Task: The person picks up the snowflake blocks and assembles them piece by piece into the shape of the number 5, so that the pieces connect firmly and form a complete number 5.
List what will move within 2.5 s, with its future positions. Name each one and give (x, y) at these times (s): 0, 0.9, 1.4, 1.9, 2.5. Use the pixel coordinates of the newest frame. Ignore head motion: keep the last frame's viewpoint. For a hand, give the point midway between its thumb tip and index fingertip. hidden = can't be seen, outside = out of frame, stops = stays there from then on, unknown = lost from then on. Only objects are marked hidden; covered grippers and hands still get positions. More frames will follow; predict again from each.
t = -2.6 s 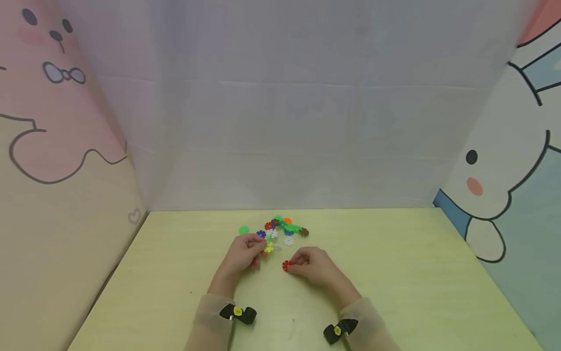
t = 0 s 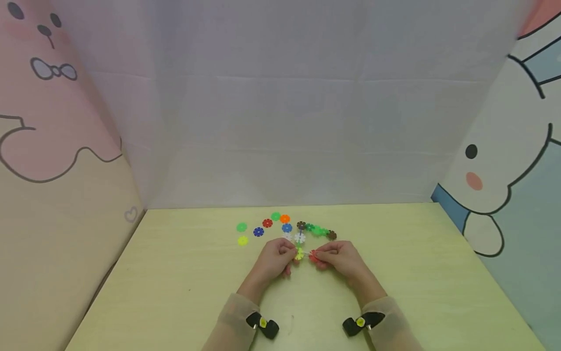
multicolored snowflake block chain: (302, 231) (323, 233) stops
white snowflake block: (288, 236) (288, 236) (288, 236) (288, 236) (287, 252)
left hand: (295, 252) (279, 239) (281, 245) (287, 238) (290, 254)

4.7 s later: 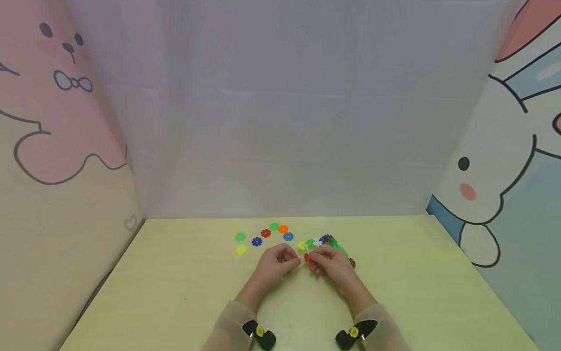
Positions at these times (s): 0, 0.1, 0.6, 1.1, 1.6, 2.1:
left hand: (297, 260) (298, 260) (297, 262) (298, 265) (304, 270) (304, 269)

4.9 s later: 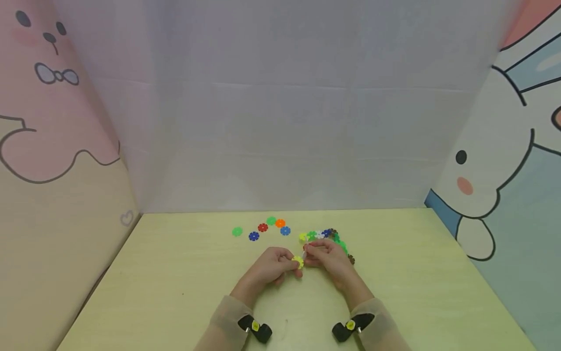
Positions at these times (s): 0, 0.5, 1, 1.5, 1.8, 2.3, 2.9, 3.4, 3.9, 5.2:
multicolored snowflake block chain: (327, 233) (327, 234) (328, 233) (329, 233) (329, 236) (327, 235) (317, 228) stops
dark blue snowflake block: (253, 236) (253, 236) (253, 236) (253, 236) (253, 236) (253, 236) (253, 236) (253, 236) (253, 236) (257, 251)
left hand: (296, 266) (297, 267) (297, 267) (296, 268) (296, 268) (299, 266) (299, 265) (275, 241) (253, 237) (260, 251)

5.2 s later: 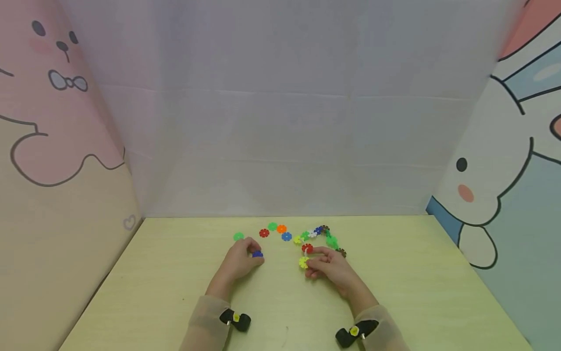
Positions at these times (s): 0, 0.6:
dark blue snowflake block: (258, 254) (277, 252)
left hand: (260, 256) (276, 254)

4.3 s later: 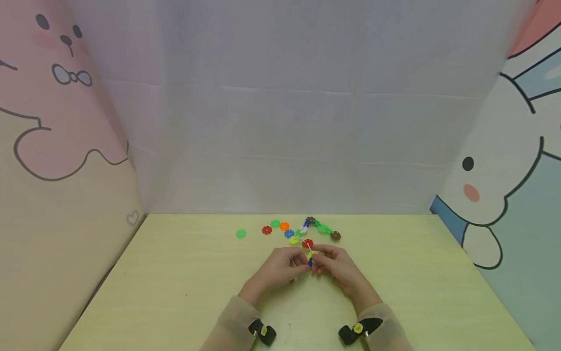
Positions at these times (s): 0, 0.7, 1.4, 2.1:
left hand: (308, 269) (307, 270) (242, 234) (244, 244)

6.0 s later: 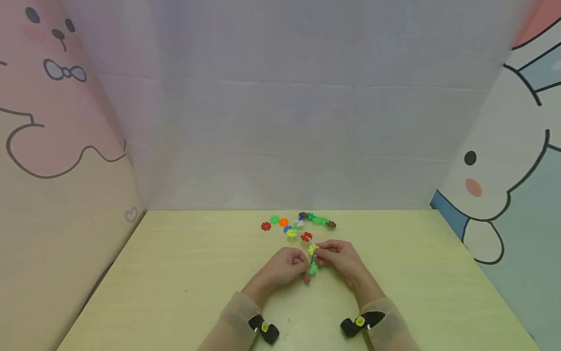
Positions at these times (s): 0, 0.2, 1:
right hand: (314, 251) (314, 248) (317, 263)

